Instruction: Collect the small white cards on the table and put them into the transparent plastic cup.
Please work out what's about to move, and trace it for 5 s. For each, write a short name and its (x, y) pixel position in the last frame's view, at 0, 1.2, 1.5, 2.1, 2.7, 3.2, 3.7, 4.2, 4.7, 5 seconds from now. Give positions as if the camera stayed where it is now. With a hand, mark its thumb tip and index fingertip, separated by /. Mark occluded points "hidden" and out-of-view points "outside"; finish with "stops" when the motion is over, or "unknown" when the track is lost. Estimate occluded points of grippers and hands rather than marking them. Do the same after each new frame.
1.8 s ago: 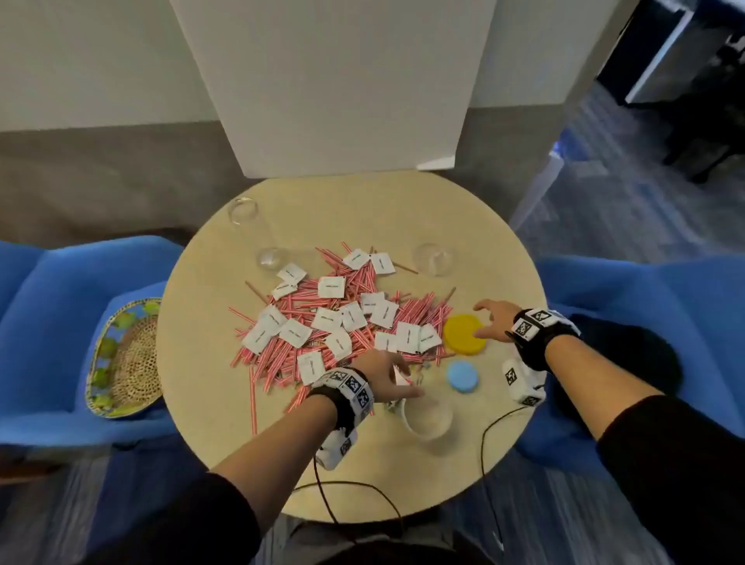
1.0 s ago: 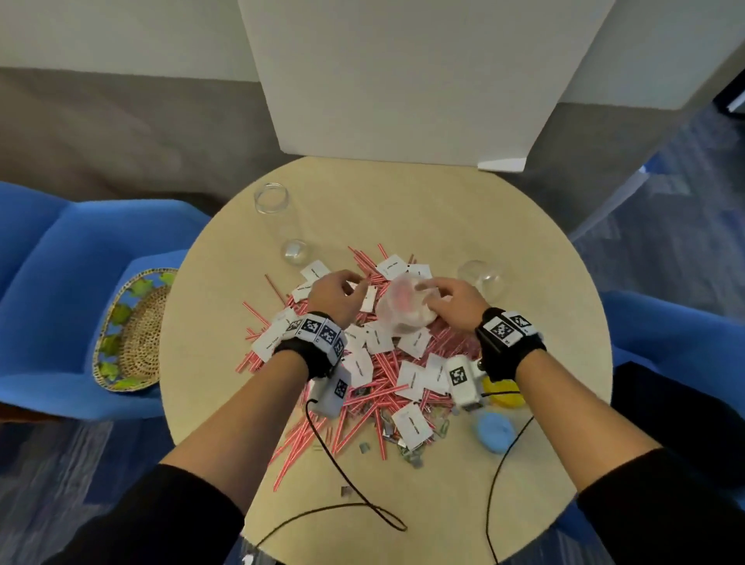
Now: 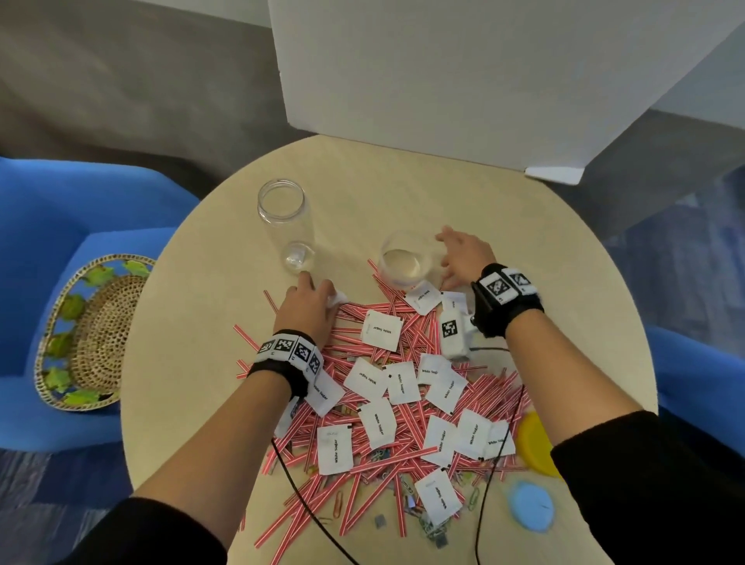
small white card: (381, 330) (381, 330) (384, 331) (394, 336) (346, 295) (367, 249) (388, 249) (407, 249) (401, 256) (401, 256)
small white card: (336, 298) (361, 314) (362, 318) (344, 304) (324, 288) (351, 238) hidden hidden hidden hidden
small white card: (423, 297) (423, 297) (418, 299) (441, 309) (402, 255) (407, 261) hidden hidden hidden hidden
small white card: (454, 303) (449, 308) (422, 303) (443, 308) (404, 255) hidden hidden hidden hidden hidden
small white card: (446, 390) (446, 390) (446, 390) (446, 390) (446, 390) (446, 390) (446, 390) (443, 388) (431, 378) (417, 395)
small white card: (433, 368) (433, 368) (433, 368) (433, 368) (433, 368) (433, 368) (433, 368) (433, 368) (423, 370) (413, 388)
left hand: (334, 302)/(328, 292) (373, 316)/(367, 330) (379, 334)/(361, 295) (396, 345)/(385, 310) (352, 302)/(335, 284) (380, 253)/(358, 239) (414, 249)/(403, 226) (404, 230)/(425, 220) (401, 288)/(402, 283) (375, 384)/(378, 362)
right hand: (442, 235)/(436, 247) (448, 311)/(459, 300) (422, 305)/(430, 301) (441, 317)/(449, 295) (410, 264)/(407, 240) (430, 256)/(426, 258) (446, 401)/(426, 349) (439, 392)/(431, 358) (426, 378)/(429, 364) (414, 393)/(420, 375)

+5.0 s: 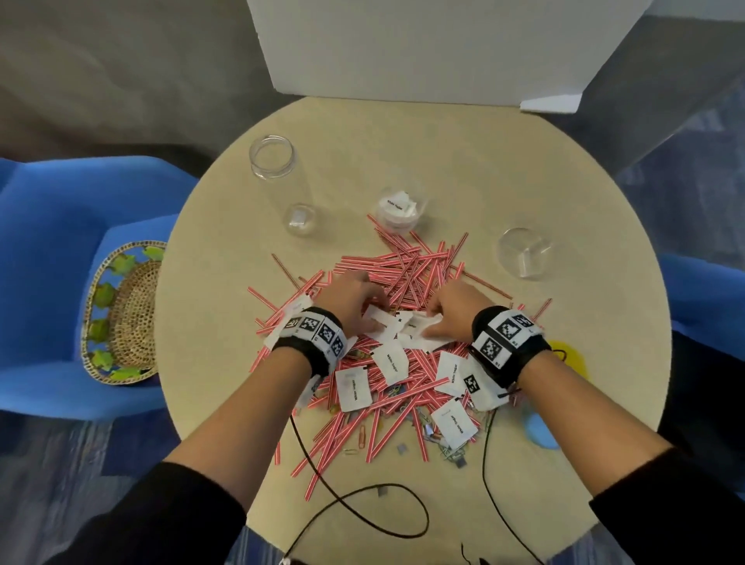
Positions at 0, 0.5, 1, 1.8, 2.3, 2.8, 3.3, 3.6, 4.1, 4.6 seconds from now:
small white card: (381, 323) (348, 319) (341, 338) (349, 176) (367, 182) (405, 205) (412, 211) (406, 210) stops
small white card: (426, 333) (407, 335) (416, 325) (396, 197) (399, 202) hidden hidden hidden hidden hidden
small white card: (421, 326) (404, 327) (413, 318) (397, 198) hidden hidden hidden hidden hidden hidden
small white card: (336, 340) (336, 340) (337, 349) (351, 182) (369, 188) hidden hidden hidden hidden hidden
small white card: (391, 361) (391, 361) (391, 361) (391, 361) (391, 361) (391, 361) (391, 361) (391, 361) (394, 363) (414, 366)
small white card: (482, 363) (482, 363) (482, 363) (482, 363) (482, 363) (482, 363) (487, 354) (499, 345) (466, 373) (510, 390)
small white card: (508, 367) (508, 367) (508, 367) (508, 367) (508, 367) (507, 364) (506, 361) (505, 359) (477, 399) (480, 410)
left hand: (385, 327)/(386, 307) (354, 314)/(345, 312) (344, 344)/(339, 342) (339, 185)/(338, 181) (360, 186)/(351, 174) (400, 190)/(396, 188) (406, 197)/(387, 210) (404, 231)/(403, 228) (397, 380)/(403, 348) (450, 422)/(439, 409)
right hand: (422, 330)/(427, 315) (406, 335)/(415, 334) (415, 333)/(424, 320) (400, 196)/(403, 186) (400, 194)/(410, 189) (460, 349)/(466, 322) (497, 365)/(481, 320) (487, 352)/(489, 333) (454, 381)/(455, 363) (490, 368)/(503, 361)

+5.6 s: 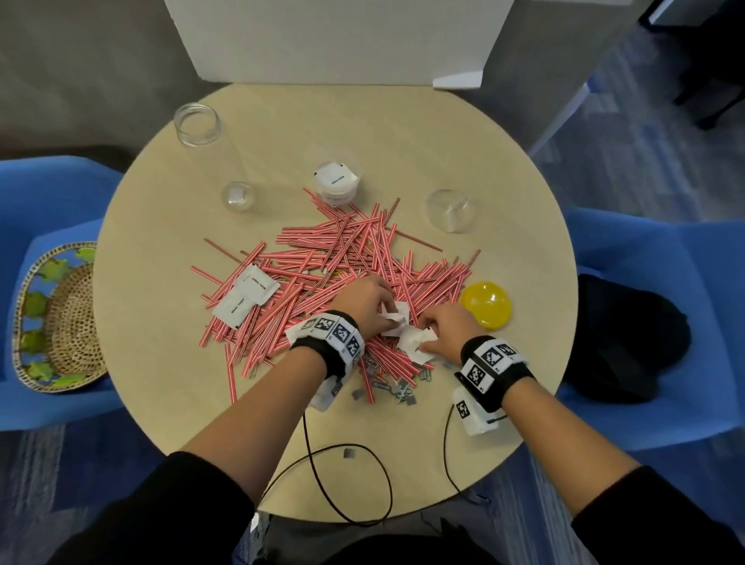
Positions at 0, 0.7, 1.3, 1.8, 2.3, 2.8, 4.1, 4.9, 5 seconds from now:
small white card: (396, 316) (329, 237) (264, 162) (321, 151) (341, 180) (331, 171) (331, 171) hidden hidden
small white card: (417, 343) (405, 196) (331, 175) hidden hidden hidden hidden hidden hidden
small white card: (417, 343) (404, 195) hidden hidden hidden hidden hidden hidden hidden
small white card: (396, 318) (330, 243) (268, 177) (327, 163) hidden hidden hidden hidden hidden
small white card: (307, 347) (307, 347) (307, 347) (307, 347) (307, 347) (306, 343) (333, 233) (350, 167) (347, 170)
small white card: (256, 285) (256, 285) (256, 285) (256, 285) (256, 285) (256, 285) (299, 234) (328, 161) (329, 165)
small white card: (234, 308) (234, 308) (234, 308) (234, 308) (234, 308) hidden (286, 254) (328, 160) (329, 164)
left hand: (401, 321)/(392, 317) (344, 237)/(334, 232) (262, 161)/(257, 148) (320, 146)/(314, 125) (341, 167)/(347, 168) (276, 211)/(284, 207) (310, 236)/(295, 238) (318, 148)/(319, 140) (320, 156)/(322, 148)
right hand: (420, 344)/(420, 330) (413, 199)/(415, 187) (345, 168)/(343, 169) (366, 167)/(362, 167) (343, 288)/(334, 282) (300, 339)/(292, 316) (323, 229)/(319, 224) (351, 162)/(350, 148) (349, 161)/(349, 157)

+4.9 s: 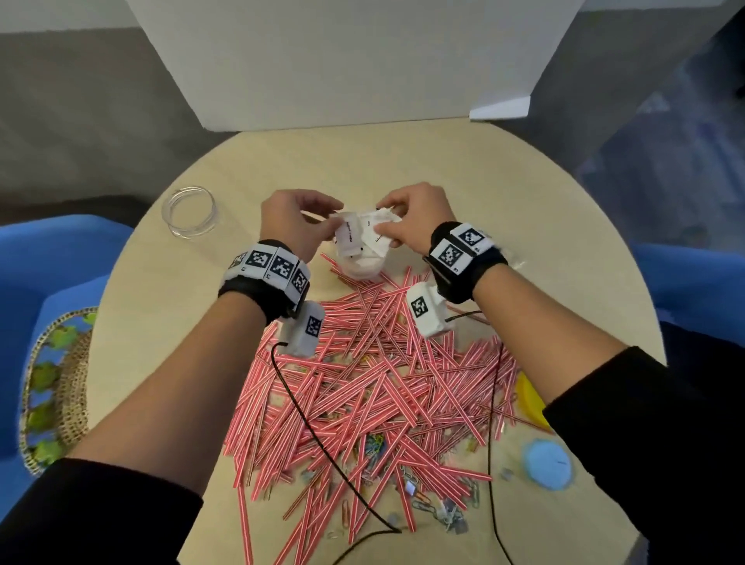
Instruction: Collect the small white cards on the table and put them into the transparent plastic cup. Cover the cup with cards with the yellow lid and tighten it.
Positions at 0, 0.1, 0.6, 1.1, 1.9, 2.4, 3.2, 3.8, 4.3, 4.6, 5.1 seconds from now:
yellow lid: (532, 401) (532, 401) (532, 401) (532, 401) (532, 401) (532, 401) (532, 401) (532, 401) (532, 401) (550, 388) (479, 290)
small white card: (377, 231) (374, 234) (366, 251) hidden hidden hidden hidden hidden hidden hidden hidden
left hand: (339, 218)/(340, 208) (341, 226)/(342, 216) (351, 250)/(354, 231) (365, 234)/(361, 236) (364, 234)/(352, 207) (346, 255)/(347, 235) (351, 239)/(363, 237) (363, 255)/(360, 253) (356, 270)/(358, 247) (361, 273)/(354, 240) (349, 258)/(343, 230)
right hand: (379, 229)/(377, 211) (376, 228)/(376, 223) (378, 230)/(371, 230) (382, 243)/(380, 234) (413, 319)/(403, 267) (407, 313)/(402, 272) (410, 312)/(404, 267) (443, 319)/(447, 290) (544, 490)/(526, 435) (504, 430)/(529, 391) (466, 323)/(478, 257)

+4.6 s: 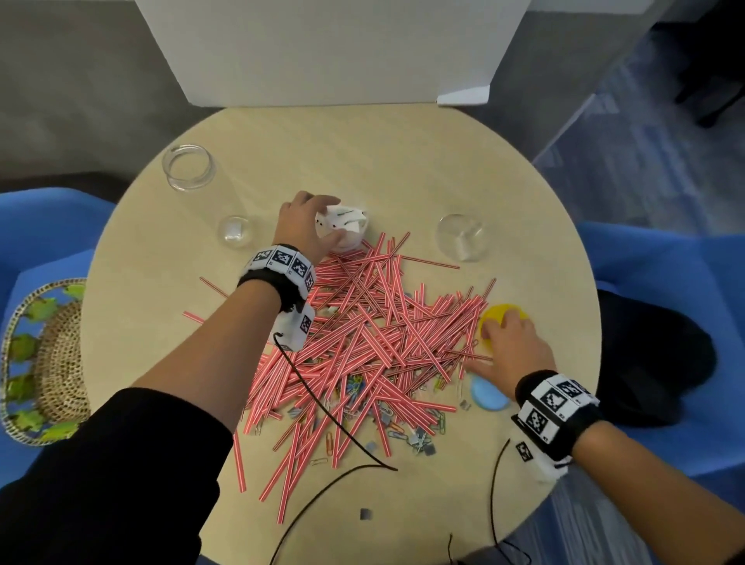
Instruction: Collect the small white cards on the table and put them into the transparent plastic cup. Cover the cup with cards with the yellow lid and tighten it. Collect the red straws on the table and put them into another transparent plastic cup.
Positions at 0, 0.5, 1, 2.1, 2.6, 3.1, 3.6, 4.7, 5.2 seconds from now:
short clear plastic cup: (343, 228) (343, 228) (343, 228) (362, 198) (398, 149) (449, 244) (438, 290) hidden (416, 219)
yellow lid: (502, 323) (443, 240) (332, 214) (396, 197) (470, 137) (529, 216) (481, 281) (407, 201) (421, 201)
left hand: (342, 233)/(335, 204) (331, 218)/(325, 194) (290, 241)/(291, 197) (328, 157)/(364, 180) (361, 77)/(412, 136) (411, 210)/(448, 248) (431, 264)/(427, 292) (384, 306)/(334, 268) (325, 300)/(321, 258)
right hand: (466, 367)/(487, 335) (433, 273)/(443, 218) (327, 246)/(317, 204) (353, 203)/(382, 120) (443, 122)/(443, 54) (505, 213)/(472, 184) (441, 267)/(442, 243) (395, 225)/(393, 178) (370, 315)/(363, 262)

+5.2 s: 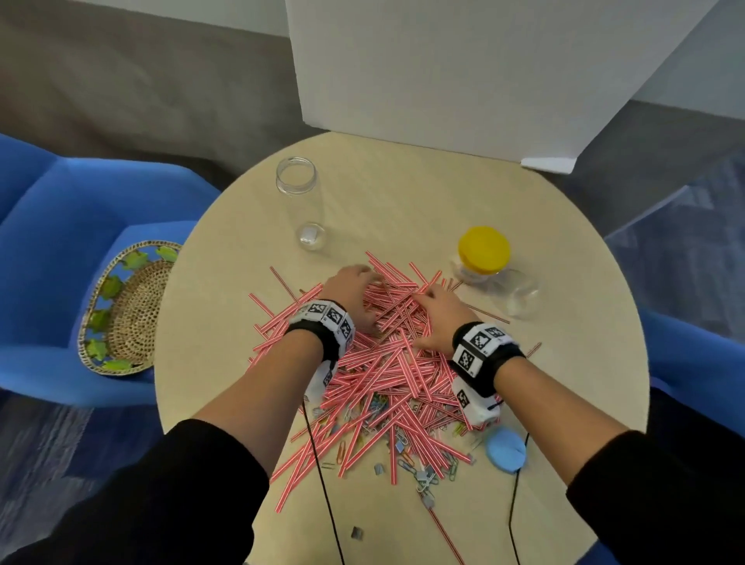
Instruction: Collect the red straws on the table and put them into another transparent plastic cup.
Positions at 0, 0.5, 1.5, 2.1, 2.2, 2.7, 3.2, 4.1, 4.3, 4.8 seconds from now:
bunch of red straws: hidden hidden (405, 294) (408, 261) (404, 247) (372, 231) (321, 261) (266, 284) (262, 272) (330, 258)
bunch of red straws: hidden hidden hidden hidden hidden hidden (342, 338) (320, 327) (328, 324) (354, 298)
left hand: (373, 316)/(379, 278) (389, 302)/(394, 293) (397, 301)/(407, 295) (425, 271)/(415, 272) (421, 251)/(417, 269) (392, 214)/(389, 247) (331, 278)/(315, 297) (278, 295)/(268, 321) (273, 279)/(272, 305) (333, 271)/(341, 286)
right hand: (410, 342)/(415, 291) (419, 330)/(423, 300) (439, 332)/(438, 326) (455, 308)/(454, 311) (451, 307)/(452, 313) (460, 300)/(453, 310) (348, 375)/(333, 331) (331, 340)/(334, 336) (350, 330)/(350, 335) (344, 305)/(352, 312)

